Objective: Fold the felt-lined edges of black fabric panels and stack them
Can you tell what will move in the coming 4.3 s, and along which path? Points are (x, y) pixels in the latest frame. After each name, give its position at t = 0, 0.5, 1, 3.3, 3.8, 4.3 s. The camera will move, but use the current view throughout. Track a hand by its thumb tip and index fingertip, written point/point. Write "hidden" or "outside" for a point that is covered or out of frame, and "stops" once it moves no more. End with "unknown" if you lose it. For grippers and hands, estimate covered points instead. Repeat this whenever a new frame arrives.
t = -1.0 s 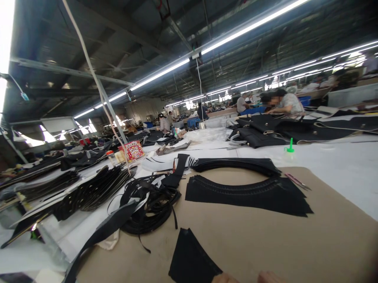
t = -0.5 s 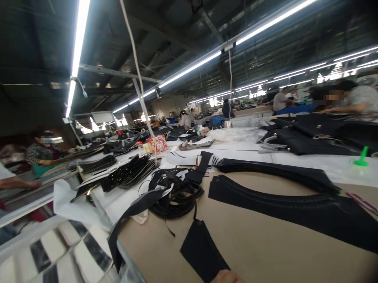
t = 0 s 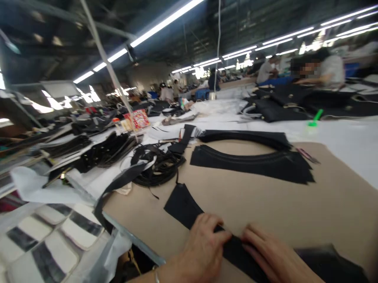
curved black fabric panel with folded edge: (234, 248) (254, 271) (256, 270) hidden hidden outside
left hand: (229, 248)/(239, 245) (234, 255)/(251, 252) (241, 253)/(263, 257) unknown

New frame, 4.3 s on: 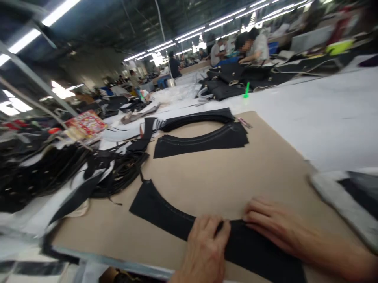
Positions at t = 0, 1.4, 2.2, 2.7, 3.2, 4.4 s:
curved black fabric panel with folded edge: (232, 242) (211, 238) (203, 236) (209, 235) (210, 234) (212, 240)
left hand: (224, 239)/(235, 224) (252, 241)/(259, 225) (248, 235)/(264, 216) (251, 236)/(270, 218) (254, 234)/(274, 217) (237, 240)/(244, 220)
right hand: (254, 228)/(255, 235) (273, 228)/(267, 233) (283, 223)/(270, 219) (290, 222)/(280, 225) (301, 217)/(282, 218) (303, 239)/(264, 220)

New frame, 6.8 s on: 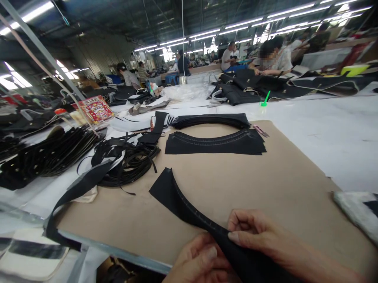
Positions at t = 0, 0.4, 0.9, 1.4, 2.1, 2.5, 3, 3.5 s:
curved black fabric panel with folded edge: (224, 242) (225, 257) (225, 261) (224, 264) stops
left hand: (217, 251)/(225, 237) (220, 239)/(219, 229) (217, 239)/(211, 237) (218, 242)/(218, 259) (217, 244)/(216, 254) (216, 238)/(213, 226) (218, 243)/(209, 223) (220, 245)/(212, 222)
right hand: (228, 236)/(236, 238) (228, 239)/(232, 246) (237, 243)/(229, 253) (253, 253)/(227, 254) (230, 242)/(231, 255) (231, 228)/(234, 243) (235, 235)/(227, 250) (243, 249)/(222, 240)

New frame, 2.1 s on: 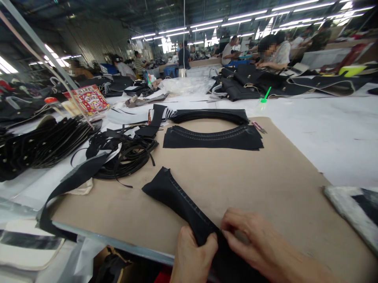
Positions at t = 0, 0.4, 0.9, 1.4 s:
left hand: (214, 235)/(212, 243) (214, 229)/(210, 218) (215, 234)/(207, 215) (218, 235)/(210, 214)
right hand: (227, 232)/(228, 245) (229, 220)/(231, 233) (232, 226)/(224, 240) (239, 239)/(219, 231)

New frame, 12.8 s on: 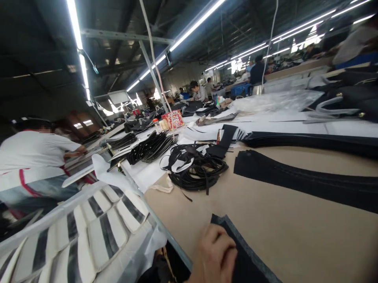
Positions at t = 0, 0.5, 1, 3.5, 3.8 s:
narrow black fabric strip: hidden (190, 190) (260, 224) outside outside
left hand: (229, 243)/(232, 244) (189, 194)/(195, 194) (252, 222)/(262, 230) outside outside

